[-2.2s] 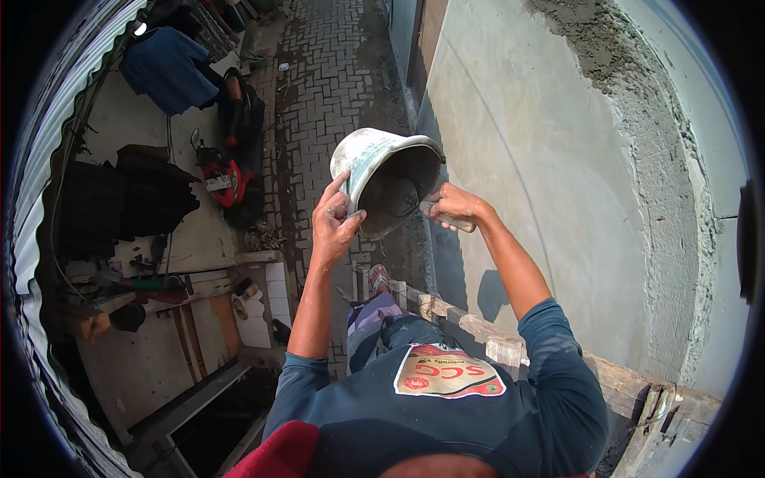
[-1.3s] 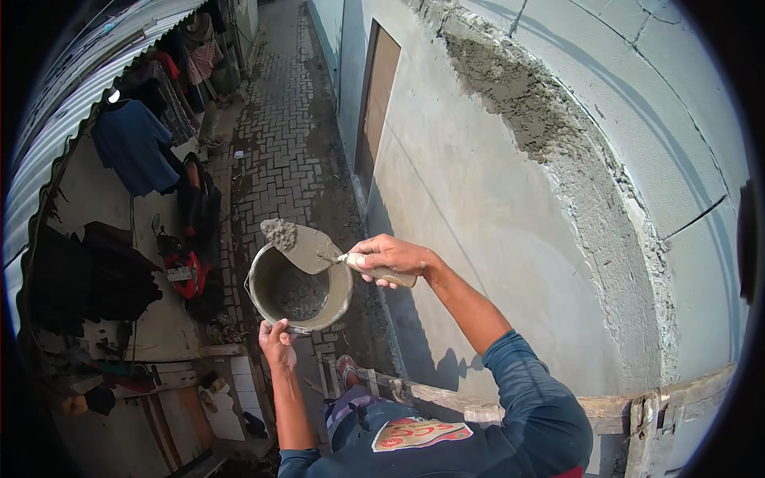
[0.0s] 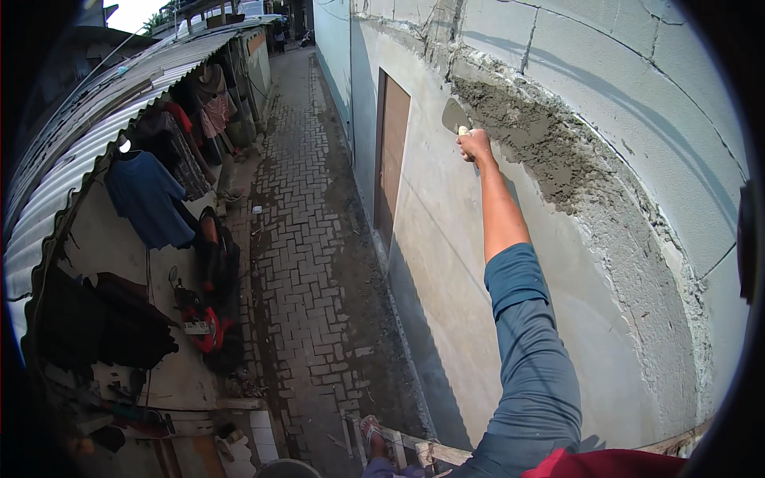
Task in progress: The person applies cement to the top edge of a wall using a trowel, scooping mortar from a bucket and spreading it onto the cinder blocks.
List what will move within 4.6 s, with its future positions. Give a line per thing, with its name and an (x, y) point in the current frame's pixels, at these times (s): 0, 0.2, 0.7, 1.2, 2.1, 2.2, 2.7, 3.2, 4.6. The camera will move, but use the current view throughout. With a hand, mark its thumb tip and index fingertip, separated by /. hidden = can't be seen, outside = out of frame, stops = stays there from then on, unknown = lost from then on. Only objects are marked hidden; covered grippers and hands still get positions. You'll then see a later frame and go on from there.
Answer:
white plastic mortar bucket: (287, 471) (290, 473) (294, 462) (350, 353) (408, 380) (405, 384) (398, 371) (381, 373) (338, 363)
wooden-handled trowel: (458, 122) (465, 115) (491, 113) (383, 354) (413, 404) (436, 374) (432, 368) (389, 409) (391, 338)
left hand: outside outside outside (333, 381)/(320, 359) (382, 403)/(373, 397) (380, 405)/(373, 397) (363, 405)/(349, 405) (349, 404)/(344, 395) (320, 394)/(310, 393)
right hand: (458, 136)/(459, 138) (467, 127)/(467, 129) (493, 135)/(496, 129) (409, 376)/(408, 358) (430, 423)/(431, 418) (433, 406)/(436, 400) (437, 383)/(442, 380) (415, 409)/(407, 418) (411, 368)/(407, 357)

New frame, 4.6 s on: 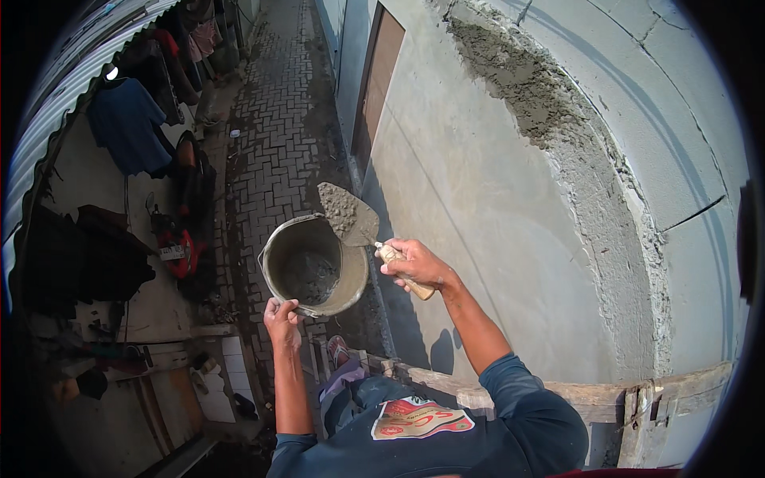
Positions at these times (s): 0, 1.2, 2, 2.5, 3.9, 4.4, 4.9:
white plastic mortar bucket: (314, 265) (269, 342) (261, 378) (275, 355) (276, 368) (271, 380) (273, 372)
wooden-handled trowel: (368, 235) (367, 122) (447, 57) (429, 168) (373, 56) (434, 66) (437, 44)
left hand: (295, 297)/(286, 296) (262, 377)/(255, 371) (259, 428)/(257, 427) (266, 396)/(263, 394) (281, 414)/(267, 407) (283, 430)/(269, 426) (272, 418)/(265, 413)
right hand: (385, 265)/(382, 256) (401, 146)/(394, 131) (449, 67)/(444, 63) (435, 189)/(438, 177) (414, 68)/(411, 59) (452, 81)/(445, 82) (424, 60)/(427, 62)

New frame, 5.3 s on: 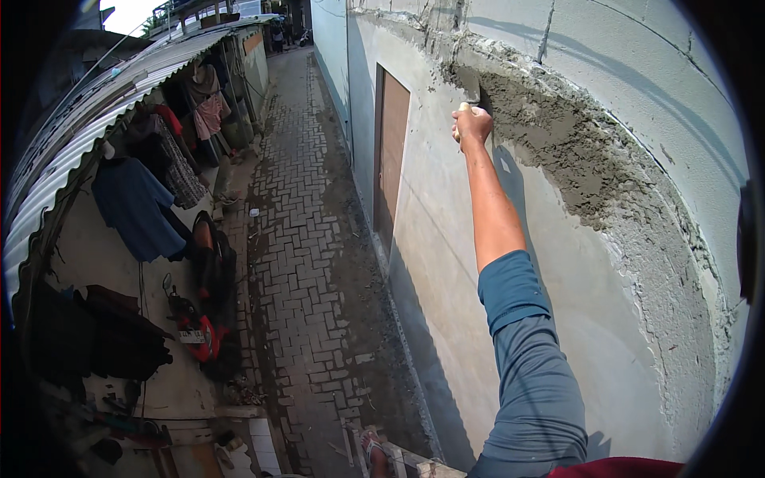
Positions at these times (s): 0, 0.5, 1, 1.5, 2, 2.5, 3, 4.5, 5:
white plastic mortar bucket: hidden hidden hidden hidden outside hidden hidden (450, 446) (456, 425)
wooden-handled trowel: (469, 96) (468, 107) (474, 97) (482, 99) (494, 113) (467, 110) (500, 120) outside (460, 439)
left hand: outside outside outside outside outside outside outside (415, 448)/(410, 444) (418, 443)/(411, 434)
right hand: (456, 109)/(460, 109) (453, 124)/(459, 119) (458, 110)/(464, 108) (468, 113)/(482, 108) (483, 126)/(491, 120) (460, 128)/(462, 124) (489, 141)/(505, 135) outside (467, 459)/(472, 448)

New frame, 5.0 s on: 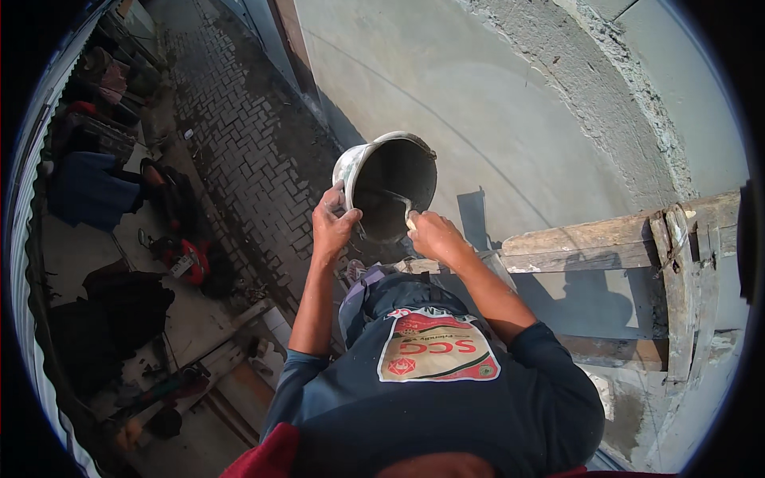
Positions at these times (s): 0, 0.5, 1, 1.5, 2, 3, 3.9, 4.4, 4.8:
white plastic mortar bucket: (386, 185) (347, 157) (344, 152) (352, 170) (308, 175) (301, 229) (388, 161) (374, 150) (360, 177)
wooden-handled trowel: (402, 206) (394, 169) (367, 196) (371, 214) (326, 181) (406, 21) (509, 60) (434, 35) (475, 30)
left hand: (358, 211)/(350, 206) (317, 198)/(309, 199) (310, 200)/(294, 206) (320, 207)/(311, 201) (287, 218)/(281, 216) (290, 259)/(285, 259) (361, 179)/(355, 176) (351, 171)/(343, 170) (339, 197)/(333, 194)
right hand: (415, 224)/(418, 214) (394, 184)/(402, 181) (387, 211)/(387, 212) (386, 207)/(382, 220) (356, 174)/(347, 192) (406, 27)/(409, 32) (508, 91)/(510, 86) (439, 39)/(442, 49) (488, 29)/(484, 40)

